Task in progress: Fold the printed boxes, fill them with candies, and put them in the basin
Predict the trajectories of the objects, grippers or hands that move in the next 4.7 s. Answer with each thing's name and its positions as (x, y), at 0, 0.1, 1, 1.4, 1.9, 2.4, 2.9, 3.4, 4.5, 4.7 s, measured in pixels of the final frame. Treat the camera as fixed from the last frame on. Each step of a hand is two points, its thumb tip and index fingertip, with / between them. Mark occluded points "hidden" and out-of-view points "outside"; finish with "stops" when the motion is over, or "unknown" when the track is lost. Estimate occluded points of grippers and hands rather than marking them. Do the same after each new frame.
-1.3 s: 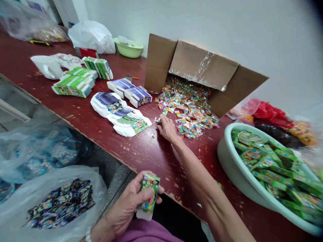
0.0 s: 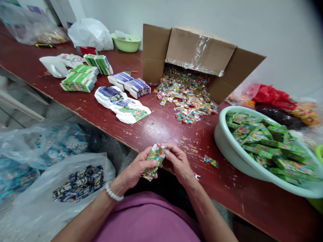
green printed candy box: (153, 163) (153, 163) (151, 170) (153, 170) (153, 170) (151, 170) (161, 162) hidden hidden hidden
green printed candy box: hidden hidden hidden hidden hidden (138, 113) (138, 113) (139, 112) (148, 124) (148, 125)
left hand: (161, 161)/(162, 151) (161, 162)/(162, 153) (153, 148)/(162, 161) (159, 152)/(162, 153) (153, 146)/(166, 150) (157, 151)/(164, 150) (158, 143)/(164, 145) (139, 113)/(132, 110) (148, 130)/(144, 122) (147, 130)/(145, 125)
right hand: (163, 150)/(160, 148) (162, 151)/(160, 149) (160, 161)/(152, 162) (159, 156)/(157, 155) (160, 159)/(161, 160) (158, 159)/(157, 162) (155, 174)/(160, 148) (247, 125)/(264, 110) (159, 127)/(162, 123) (156, 127)/(160, 124)

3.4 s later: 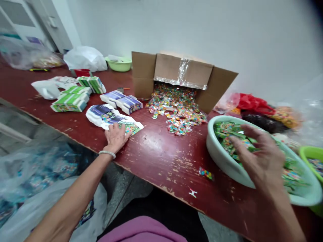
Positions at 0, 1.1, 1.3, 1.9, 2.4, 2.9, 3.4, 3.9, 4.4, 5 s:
green printed candy box: (131, 129) (140, 140) (141, 141) (141, 153) (149, 173) (155, 173) (157, 184) (153, 173) (156, 174) (155, 187)
stack of flat green box blanks: (125, 127) (127, 133) (127, 133) (130, 135) stops
left hand: (130, 130)/(123, 127) (140, 147)/(137, 139) (140, 147)/(137, 142) (142, 154)/(146, 154) (149, 188)/(162, 179) (159, 189)/(160, 194) (161, 207)/(163, 197) (163, 181)/(161, 178) (160, 175)/(156, 159) (158, 176)/(158, 171)
right hand: (230, 137)/(241, 123) (152, 142)/(155, 137) (149, 142)/(153, 139) (153, 142)/(156, 142) (158, 154)/(157, 148) (157, 176)/(157, 169) (160, 190)/(163, 186) (160, 171)/(161, 179) (161, 168)/(161, 161) (163, 171)/(161, 166)

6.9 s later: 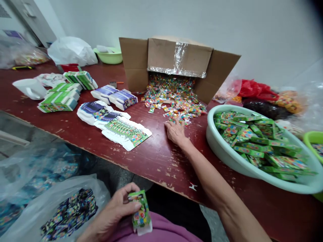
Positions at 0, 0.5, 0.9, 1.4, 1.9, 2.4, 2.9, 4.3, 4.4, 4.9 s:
green printed candy box: (140, 210) (132, 194) (150, 193) (148, 196) (148, 194) (148, 186) hidden hidden hidden hidden
green printed candy box: (138, 138) (138, 138) (138, 138) (138, 138) (138, 138) (138, 138) (138, 136) (142, 165) (141, 181) (147, 187)
small wrapped candy packet: (172, 121) (165, 153) (156, 180) hidden hidden hidden hidden hidden hidden hidden
left hand: (142, 203)/(140, 197) (137, 197)/(141, 187) (155, 197)/(157, 185) (153, 178)/(157, 178) (146, 165)/(161, 168) (150, 166)/(159, 162) (140, 141)/(132, 133) (146, 177)/(154, 168) (143, 191)/(158, 183) (147, 214)/(163, 192)
right hand: (168, 128)/(163, 126) (168, 151)/(166, 149) (157, 180)/(157, 177) (153, 182)/(153, 176) (153, 181)/(154, 181) (142, 208)/(146, 171) (236, 133)/(272, 109) (153, 158)/(153, 159) (156, 166)/(154, 167) (156, 179)/(153, 172)

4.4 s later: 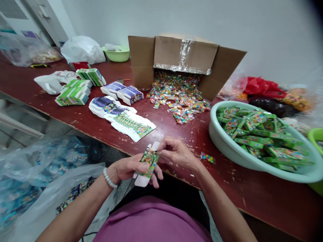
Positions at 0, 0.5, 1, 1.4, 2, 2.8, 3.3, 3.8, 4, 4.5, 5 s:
green printed candy box: (147, 163) (153, 167) (158, 165) (159, 168) (158, 168) (161, 161) (159, 172) (159, 171) (160, 172) (161, 171) (154, 164)
left hand: (150, 168)/(162, 166) (154, 183)/(167, 173) (162, 179)/(167, 181) (166, 181)/(165, 186) (168, 184)/(165, 181) (162, 162)/(157, 146) (161, 160)/(158, 154) (160, 152)/(169, 155) (161, 153)/(171, 160) (164, 154)/(169, 153) (157, 151)/(161, 149)
right hand: (160, 152)/(159, 153) (161, 160)/(158, 155) (163, 168)/(160, 162) (165, 167)/(165, 166) (163, 170)/(167, 163) (167, 156)/(166, 148) (165, 158)/(164, 157) (166, 159)/(164, 160) (165, 157)/(163, 158) (169, 159)/(167, 163) (176, 128)/(174, 121)

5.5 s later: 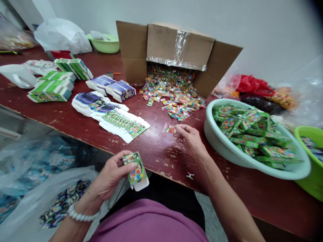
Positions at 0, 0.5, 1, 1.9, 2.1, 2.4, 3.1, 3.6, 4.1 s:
green printed candy box: (135, 169) (143, 165) (154, 187) (152, 181) (152, 182) (150, 183) hidden hidden hidden
green printed candy box: (136, 130) (136, 130) (136, 130) (136, 130) (136, 130) (136, 130) (138, 127) (139, 127) (151, 172)
small wrapped candy packet: (170, 128) (165, 163) hidden hidden hidden hidden hidden hidden hidden
left hand: (140, 165)/(136, 157) (144, 166)/(141, 157) (165, 185)/(167, 174) (152, 156)/(165, 161) (152, 156)/(167, 164) (154, 162)/(160, 161) (140, 132)/(132, 124) (142, 133)/(134, 125) (156, 175)/(166, 173)
right hand: (176, 125)/(175, 128) (169, 158)/(170, 158) (163, 165)/(161, 168) (158, 173)/(158, 173) (157, 171)/(155, 170) (150, 185)/(153, 169) (242, 109)/(280, 86) (165, 146)/(167, 133) (160, 151)/(157, 149)

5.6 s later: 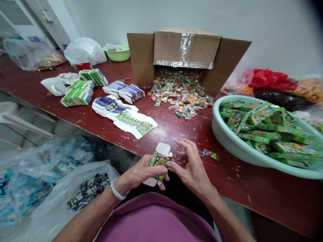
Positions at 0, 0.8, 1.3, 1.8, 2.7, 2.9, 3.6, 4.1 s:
green printed candy box: (158, 165) (166, 165) (163, 167) (164, 167) (160, 176) (145, 185) (156, 164) (156, 169)
small wrapped candy packet: hidden hidden hidden hidden (179, 113) (178, 112) (170, 153) (163, 160)
left hand: (171, 171)/(172, 172) (166, 159)/(167, 152) (164, 153)/(167, 152) (164, 150)/(175, 157) (162, 170)/(164, 168) (145, 187)/(147, 178) (160, 167)/(164, 160) (159, 151)/(167, 160)
right hand: (170, 163)/(171, 153) (172, 153)/(171, 155) (171, 155)/(170, 156) (167, 154)/(167, 156) (179, 118)/(178, 114) (181, 112)/(179, 113) (173, 149)/(173, 148) (169, 155)/(171, 149)

